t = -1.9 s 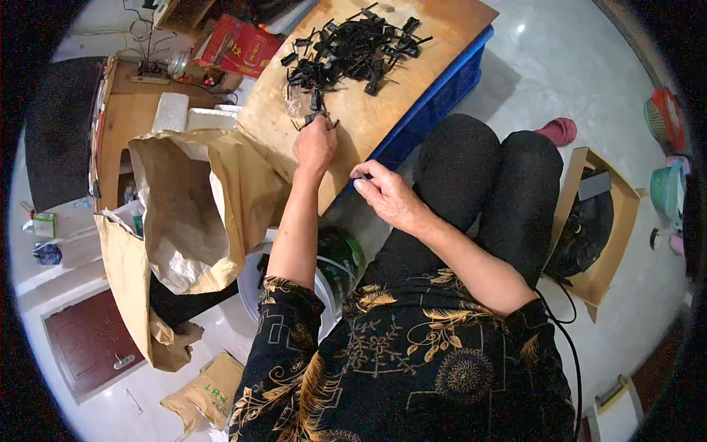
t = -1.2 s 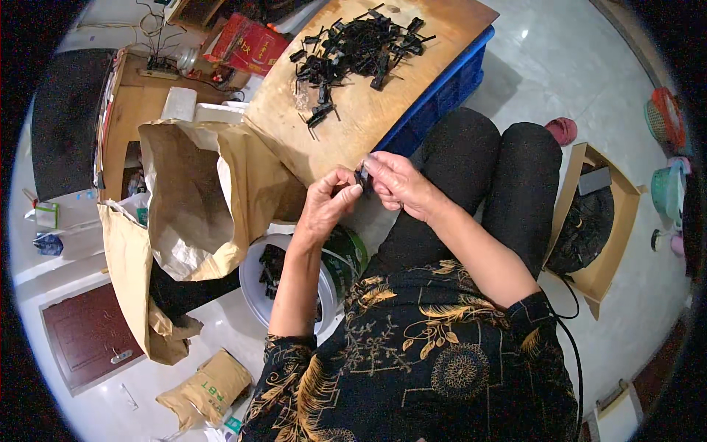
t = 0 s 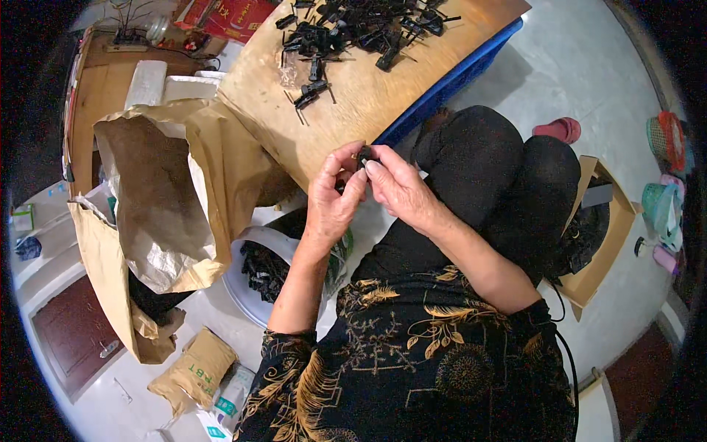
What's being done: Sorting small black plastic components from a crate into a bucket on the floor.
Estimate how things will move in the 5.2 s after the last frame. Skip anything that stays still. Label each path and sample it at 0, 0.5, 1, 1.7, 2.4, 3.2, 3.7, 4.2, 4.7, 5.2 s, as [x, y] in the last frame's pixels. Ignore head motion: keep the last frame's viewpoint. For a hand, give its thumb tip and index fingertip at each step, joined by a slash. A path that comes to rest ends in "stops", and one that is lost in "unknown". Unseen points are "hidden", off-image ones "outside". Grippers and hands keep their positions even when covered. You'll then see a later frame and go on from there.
small metal trimming blade: [367, 160] [365, 164] [363, 168] [390, 163] [366, 171] [355, 186] [362, 180] [364, 177] [369, 157] [374, 172]
black plastic component with stems: [365, 156] [367, 157] [339, 151] [365, 177] [353, 172] hidden hidden hidden hidden hidden
black plastic component with stems: [304, 101] [304, 101] [304, 101] [304, 101] [304, 101] [304, 101] [304, 101] [309, 114] [365, 182] [370, 200]
left hand: [365, 173]/[362, 145] [364, 173]/[361, 145] [344, 165]/[330, 137] [368, 195]/[367, 161] [367, 183]/[361, 167] [264, 262]/[254, 250] [294, 122]/[303, 103] [311, 128]/[310, 124] [358, 194]/[356, 195] [376, 205]/[362, 183]
right hand: [370, 163]/[358, 158] [369, 160]/[363, 166] [370, 166]/[362, 158] [373, 178]/[376, 183] [368, 176]/[368, 181] [357, 190]/[357, 192] [362, 188]/[360, 187] [363, 186]/[361, 185] [377, 157]/[365, 167] [373, 180]/[369, 189]

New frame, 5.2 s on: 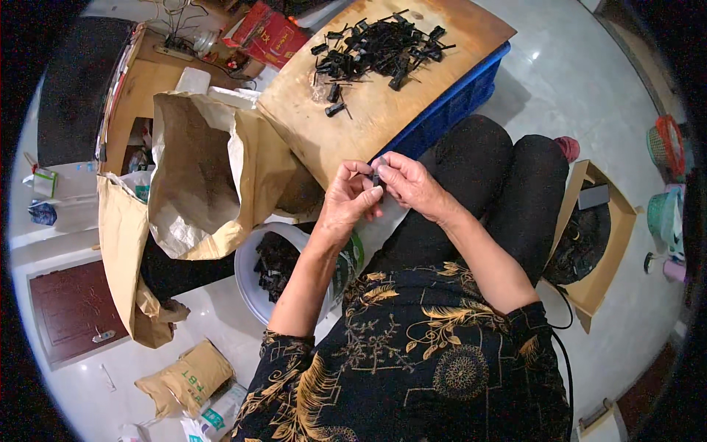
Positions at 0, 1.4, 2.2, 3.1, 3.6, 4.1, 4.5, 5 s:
black plastic component with stems: [376, 179] [359, 147] [375, 169] [366, 164] hidden hidden hidden hidden
black plastic component with stems: [335, 109] [335, 109] [335, 109] [335, 109] [339, 108] [335, 115] [339, 117] [342, 123]
left hand: [381, 190]/[371, 173] [364, 159]/[357, 135] [375, 185]/[376, 158] [372, 177]/[368, 160] [339, 113]/[337, 116] [345, 128]/[342, 127] [348, 144]/[346, 133] [346, 133]/[344, 127]
right hand: [380, 168]/[377, 178] [376, 160]/[372, 150] [377, 167]/[377, 173] [376, 169]/[379, 176] [375, 166]/[374, 161] stops

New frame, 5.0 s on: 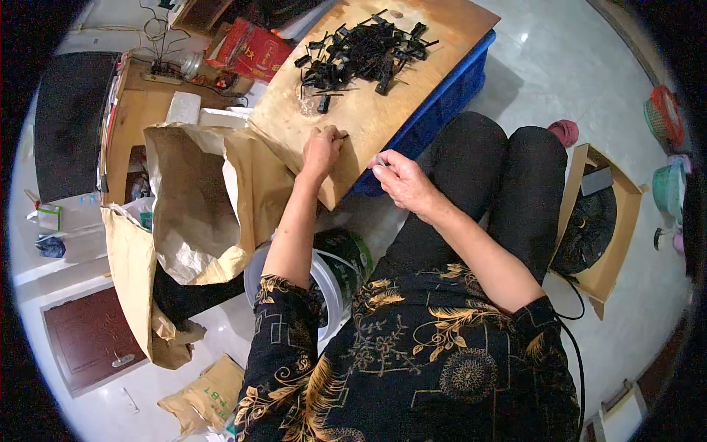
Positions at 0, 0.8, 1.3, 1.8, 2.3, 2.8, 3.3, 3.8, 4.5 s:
small metal trimming blade: [379, 161] [378, 161] [368, 173] [370, 175] [370, 166] [387, 154] [385, 162] [372, 171] hidden
black plastic component with stems: [335, 134] [375, 180] [359, 174] [357, 170] [353, 162] [362, 170] [373, 180] [365, 166] [364, 161]
left hand: [340, 142]/[338, 136] [381, 191]/[372, 186] [374, 187]/[363, 162] [374, 185]/[364, 165] [366, 174]/[357, 152] [352, 169]/[359, 150] [375, 193]/[377, 173] [364, 178]/[365, 164] [367, 176]/[365, 161]

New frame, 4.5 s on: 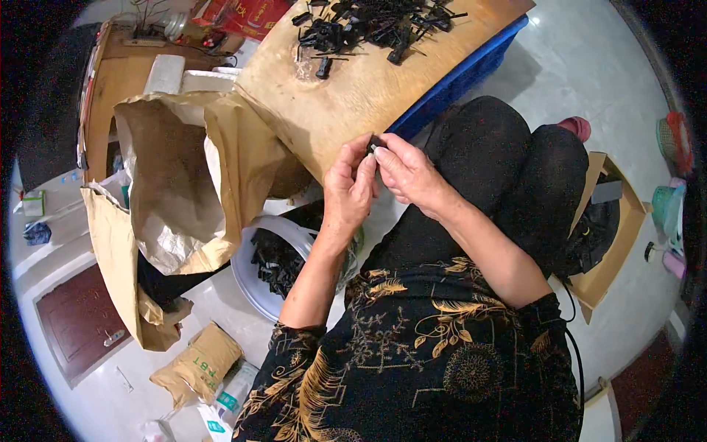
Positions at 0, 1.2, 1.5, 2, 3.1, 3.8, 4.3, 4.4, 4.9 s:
small metal trimming blade: hidden [380, 160] [380, 161] [386, 158] [379, 176] [376, 158] [374, 159] [375, 160] [376, 146]
black plastic component with stems: [324, 69] [324, 69] [324, 69] [324, 69] [375, 191] [360, 162] [364, 160] [363, 161] [349, 146]
left hand: [373, 157]/[371, 138] [258, 257]/[249, 249] [268, 251]/[261, 246] [327, 84]/[313, 77] [373, 196]/[380, 171] [375, 171]/[365, 151] [380, 170]/[369, 154] [379, 170]/[368, 155] [361, 152]/[352, 138]
right hand: [377, 151]/[365, 145] [376, 167]/[374, 169] [381, 168]/[382, 170] [384, 165]/[381, 171] [377, 184]/[376, 185] [379, 158]/[377, 164] [376, 162]/[378, 165] [376, 163]/[377, 165] [374, 152]/[371, 149]

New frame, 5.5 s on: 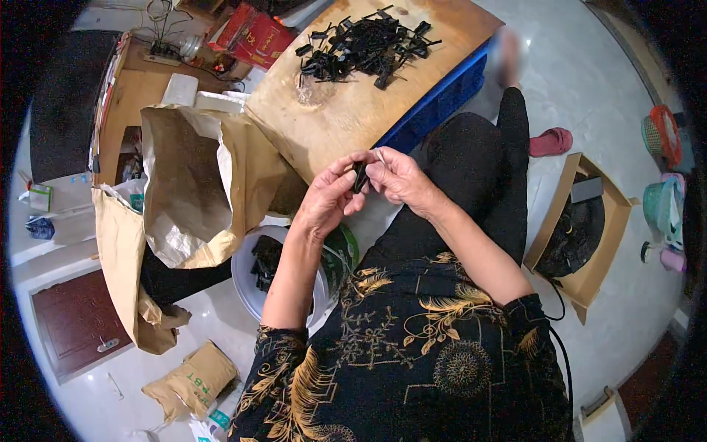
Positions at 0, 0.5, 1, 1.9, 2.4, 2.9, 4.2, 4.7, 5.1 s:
small metal trimming blade: [381, 157] [374, 165] [360, 166] [374, 162] [366, 164] [373, 162] [379, 154] [382, 148] [372, 163]
black plastic component with stems: hidden hidden hidden hidden hidden hidden [323, 118] [362, 167] [355, 168]
handful of black plastic components: [324, 65] [324, 65] [324, 65] [324, 65] [334, 72] [332, 103] [318, 97] stops
left hand: [354, 171]/[363, 155] [365, 191]/[370, 167] [355, 175]/[356, 154] [307, 75]/[302, 70] [335, 48]/[331, 44] [318, 99]/[311, 98] [323, 127]/[316, 121] [362, 178]/[358, 160] [363, 183]/[361, 158]

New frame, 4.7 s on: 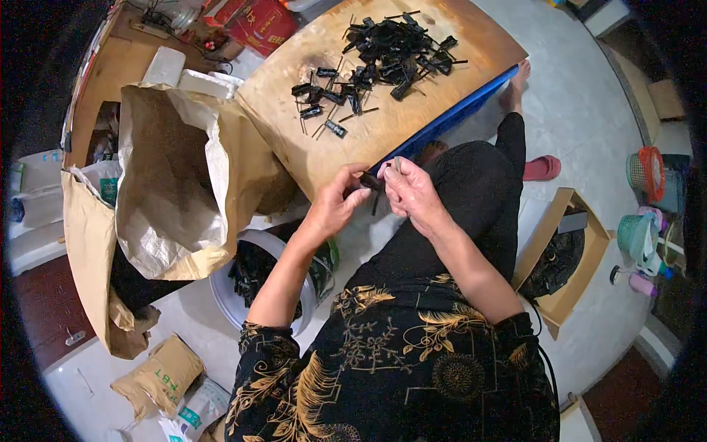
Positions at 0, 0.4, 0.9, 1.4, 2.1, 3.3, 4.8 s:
small metal trimming blade: [397, 166] [382, 179] [371, 174] [369, 181] [372, 172] [378, 177] [358, 199]
black plastic component with stems: [371, 182] [363, 182] [360, 181] [365, 179] [363, 170] [362, 192] hidden
left hand: [369, 194]/[367, 173] [371, 200]/[369, 171] [364, 192]/[360, 168] [367, 189]/[366, 168] [367, 181]/[362, 157] [371, 204]/[370, 179] [264, 265]/[254, 257]
right hand: [388, 170]/[383, 179] [371, 184]/[373, 184] [373, 175]/[366, 179] [371, 183]/[362, 177] [372, 176]/[365, 170] [364, 185]/[366, 190] [358, 201]/[361, 209]

